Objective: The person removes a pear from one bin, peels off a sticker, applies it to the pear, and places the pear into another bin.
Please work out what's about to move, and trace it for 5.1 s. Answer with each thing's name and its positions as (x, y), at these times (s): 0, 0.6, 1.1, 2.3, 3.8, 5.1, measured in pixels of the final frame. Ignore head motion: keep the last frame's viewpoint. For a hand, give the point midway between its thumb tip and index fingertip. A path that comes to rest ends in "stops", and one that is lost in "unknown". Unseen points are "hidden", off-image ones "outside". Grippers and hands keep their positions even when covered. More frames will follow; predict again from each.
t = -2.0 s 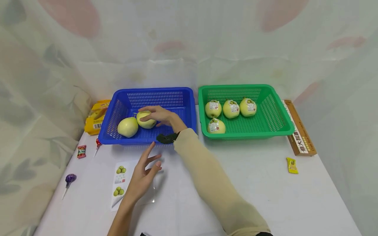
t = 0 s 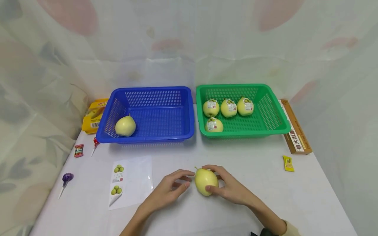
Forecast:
white sticker with pear picture: (116, 194) (116, 194) (116, 194) (116, 197) (189, 196) (207, 184)
left hand: (188, 179) (192, 182) (161, 177) (107, 195) (127, 183) (198, 183)
right hand: (200, 178) (201, 184) (182, 181) (110, 191) (185, 189) (204, 186)

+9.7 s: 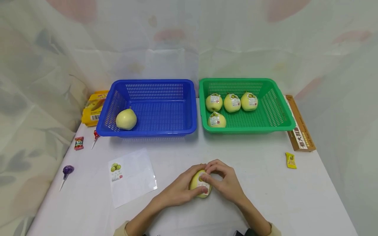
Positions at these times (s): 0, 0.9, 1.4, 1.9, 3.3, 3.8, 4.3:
yellow pear: (200, 184) (199, 186) (199, 185) (199, 186) (240, 117) (235, 122) (236, 122)
white sticker with pear picture: (204, 184) (200, 187) (201, 188) (199, 187) (244, 113) (238, 120) (237, 120)
left hand: (204, 178) (200, 173) (202, 175) (200, 172) (205, 140) (204, 142) (180, 145)
right hand: (200, 178) (201, 186) (203, 177) (199, 186) (232, 114) (227, 121) (227, 103)

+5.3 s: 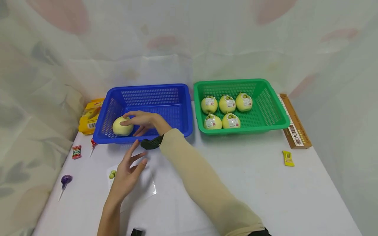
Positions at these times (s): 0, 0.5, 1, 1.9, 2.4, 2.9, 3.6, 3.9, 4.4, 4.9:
yellow pear: (123, 127) (122, 131) (122, 131) (122, 132) (122, 128) (155, 118) (205, 182) (208, 182) stops
left hand: (138, 150) (133, 150) (132, 149) (133, 149) (133, 149) (133, 150) (145, 152) (149, 157) (112, 178) (104, 196)
right hand: (116, 121) (110, 122) (109, 125) (110, 129) (111, 125) (147, 116) (197, 184) (199, 183) (193, 186) (112, 190)

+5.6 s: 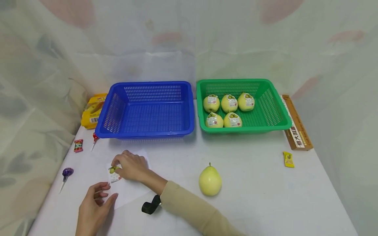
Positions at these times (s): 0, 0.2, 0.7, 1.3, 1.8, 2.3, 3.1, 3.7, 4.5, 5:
white sticker with pear picture: (114, 174) (114, 175) (116, 175) (207, 181) (212, 183) (211, 184) (212, 185) (212, 183) (209, 184) (207, 182)
left hand: (105, 190) (105, 189) (110, 189) (157, 175) (200, 181) (202, 180) (202, 179) (208, 181) (204, 169) (204, 176)
right hand: (108, 169) (108, 168) (110, 168) (202, 177) (209, 174) (208, 176) (208, 177) (208, 172) (206, 184) (204, 183)

